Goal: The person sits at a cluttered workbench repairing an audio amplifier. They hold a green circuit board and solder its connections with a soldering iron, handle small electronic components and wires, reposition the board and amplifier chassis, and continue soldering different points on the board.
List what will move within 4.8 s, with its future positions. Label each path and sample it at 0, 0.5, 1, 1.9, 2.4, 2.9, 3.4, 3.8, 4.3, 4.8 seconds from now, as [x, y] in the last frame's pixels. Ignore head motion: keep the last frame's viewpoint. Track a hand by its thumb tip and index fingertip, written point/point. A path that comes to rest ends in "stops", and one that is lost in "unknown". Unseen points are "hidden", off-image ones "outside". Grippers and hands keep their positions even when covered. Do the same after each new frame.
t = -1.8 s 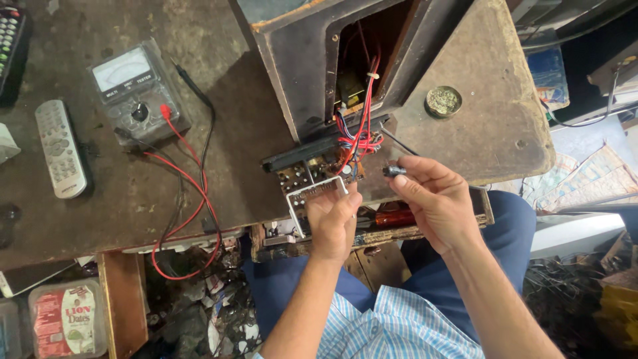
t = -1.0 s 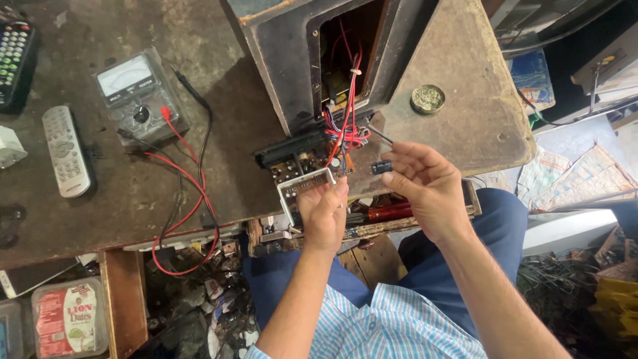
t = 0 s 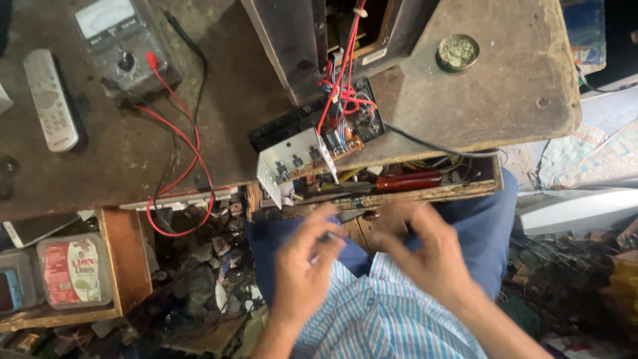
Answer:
small black capacitor: [327, 237] [305, 235] [289, 219] [307, 218] [369, 205] [368, 212] [371, 209] [373, 213] [360, 206] [384, 197]
wooden tool drawer: [377, 187] [376, 194] [381, 205] stops
pliers with red and yellow handles: hidden hidden hidden [471, 194] [425, 237] [405, 241] [407, 238] [403, 239] [418, 232] [423, 254]
left hand: [339, 241]/[336, 227] [319, 236]/[304, 227] [303, 216]/[291, 208] [315, 224]/[308, 208] [359, 207]/[366, 197] [368, 221]/[364, 204] [370, 221]/[366, 214] [372, 223]/[369, 215] [361, 213]/[356, 194] [377, 198]/[387, 176]
right hand: [384, 239]/[391, 212] [397, 230]/[407, 203] [407, 193]/[398, 172] [479, 199]/[473, 185] [417, 244]/[407, 228] [402, 248]/[386, 233] [402, 249]/[391, 225] [398, 251]/[386, 228] [420, 256]/[402, 221] [425, 260]/[402, 254]

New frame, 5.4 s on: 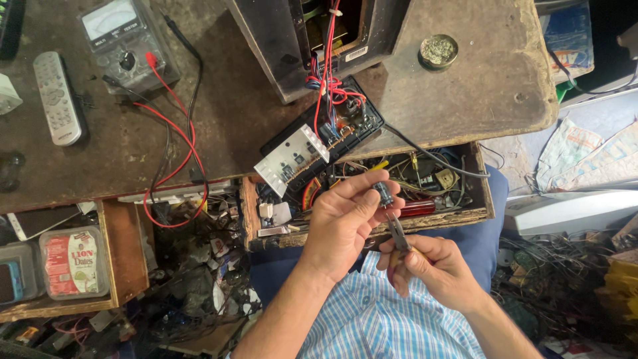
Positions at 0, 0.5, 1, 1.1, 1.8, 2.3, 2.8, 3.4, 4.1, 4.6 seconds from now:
amplifier circuit board with black panel and heat sink: [318, 138] [318, 138] [318, 138] [318, 138] [318, 138] [318, 138] [318, 138] [319, 136] [328, 124] [317, 116]
small black capacitor: [383, 192] [391, 199] [389, 200] [389, 200] [386, 198] [369, 195] [382, 215] [406, 148] [403, 150] [380, 189]
pliers with red and yellow handles: [400, 244] [398, 237] [397, 233] [398, 233] [406, 237] [416, 222] [409, 176] hidden hidden hidden
left hand: [374, 195]/[385, 176] [378, 198]/[393, 182] [377, 201]/[391, 185] [378, 201]/[391, 186] [376, 201]/[387, 181] [362, 196]/[369, 178] [378, 219]/[368, 193] [316, 200]/[283, 186] [292, 172]/[306, 175] [233, 153]/[274, 159]
right hand: [410, 254]/[384, 248] [410, 245]/[383, 243] [405, 239]/[387, 255] [407, 238]/[390, 257] [414, 248]/[392, 249] [416, 235]/[413, 228] [396, 227]/[386, 199] [410, 155]/[414, 136] [398, 165]/[410, 109] [377, 201]/[389, 170]

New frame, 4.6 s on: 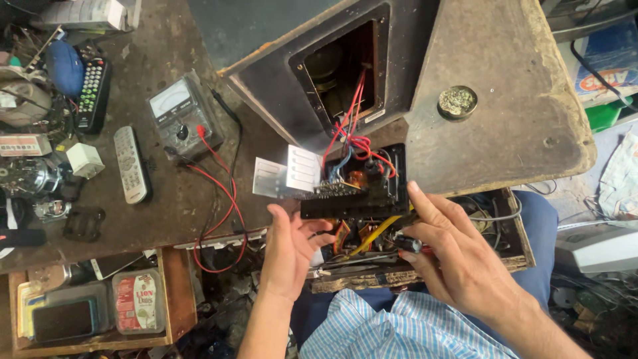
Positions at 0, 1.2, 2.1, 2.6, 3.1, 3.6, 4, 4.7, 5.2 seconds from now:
small black capacitor: [408, 243] [423, 188] [410, 176] [411, 170] [414, 170] [386, 173] [376, 175] stops
left hand: [269, 208]/[307, 208] [308, 189]/[302, 166] [298, 190]/[302, 171] [299, 191]/[301, 167] stops
right hand: [406, 255]/[415, 227] [429, 197]/[422, 177] [422, 179]/[419, 161] [421, 184]/[417, 161] [426, 177]/[420, 161] [398, 181]/[399, 168] [385, 183]/[383, 169] [378, 183]/[377, 169] [386, 183]/[375, 175]

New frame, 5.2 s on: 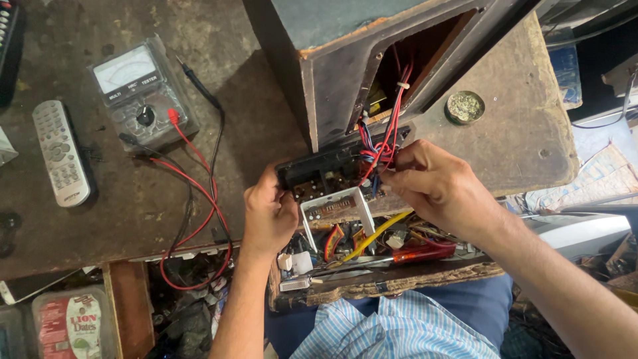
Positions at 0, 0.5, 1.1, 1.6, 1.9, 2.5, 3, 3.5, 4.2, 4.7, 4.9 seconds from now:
amplifier circuit board with black panel and heat sink: [339, 182] [338, 178] [320, 169] [314, 164] [317, 163] [350, 176] [331, 164] [330, 168] [358, 171] [372, 202] [385, 203]
wooden tool drawer: [389, 254] [389, 254] [389, 254] [389, 254] [389, 254] [389, 254] [389, 254] [389, 254] [407, 243] [409, 248] [421, 237]
left hand: [288, 190]/[297, 164] [285, 188]/[296, 166] [288, 189]/[289, 168] [309, 188]/[294, 155] [267, 194]/[237, 152] [394, 225]/[387, 175] [364, 201]/[364, 170] [361, 193]/[362, 183] [378, 208]/[360, 174] [379, 210]/[368, 170] [380, 197]/[371, 165]
right hand: [394, 189]/[384, 181] [394, 191]/[383, 176] [489, 209]/[503, 187] [505, 247]/[509, 225] [462, 268]/[463, 249] [493, 300]/[492, 291] [455, 320]/[449, 312] [393, 302]/[393, 297] [388, 281]/[388, 273] [394, 278]/[396, 278] [393, 261]/[396, 261]

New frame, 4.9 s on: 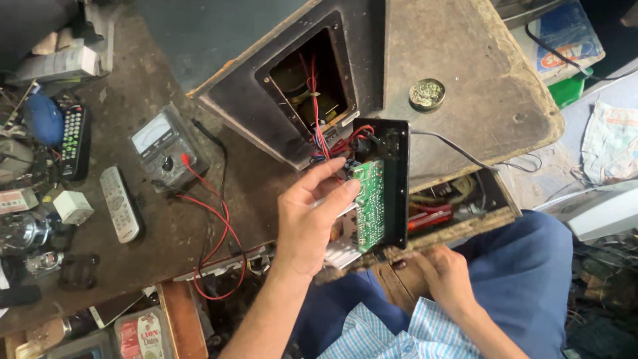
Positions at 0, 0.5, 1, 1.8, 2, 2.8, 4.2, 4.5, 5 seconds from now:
amplifier circuit board with black panel and heat sink: [371, 194] [374, 191] [370, 198] [377, 183] [373, 166] [372, 194] [347, 210] [328, 220] [385, 195]
wooden tool drawer: [419, 221] [424, 197] hidden hidden hidden hidden hidden hidden hidden
yellow soldering iron: hidden hidden hidden [515, 285] [525, 252] [466, 171] [565, 191] [488, 181] outside
left hand: [354, 188]/[346, 163] [349, 182]/[343, 162] [346, 191]/[341, 169] [366, 192]/[351, 156] [365, 183]/[347, 144] [362, 198]/[351, 164] [329, 191]/[341, 176] [314, 200]/[327, 182] [376, 187]/[366, 166]
right hand: [414, 255]/[418, 255] [397, 227]/[395, 203] [363, 174]/[344, 176] [507, 314]/[492, 293] [489, 278]/[495, 267] [402, 207]/[435, 198] [526, 198]/[531, 204] [460, 199]/[458, 191] [633, 225]/outside

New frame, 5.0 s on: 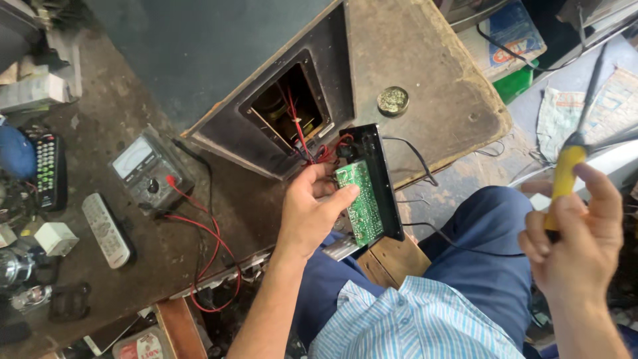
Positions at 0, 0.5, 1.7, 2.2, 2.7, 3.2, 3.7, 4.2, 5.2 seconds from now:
yellow soldering iron: [569, 168] [513, 120] [453, 120] [445, 118] [443, 114] [493, 87] [489, 89] [491, 85] [487, 101]
left hand: [354, 189]/[344, 170] [349, 183]/[339, 172] [337, 182]/[337, 176] stops
right hand: [566, 201]/[586, 172] [536, 131]/[521, 124] [456, 122]/[452, 112] [445, 119]/[441, 112] [444, 116]/[439, 107] [505, 86]/[499, 79] [497, 90]/[491, 81] [500, 88]/[494, 79] [511, 96]/[497, 92]

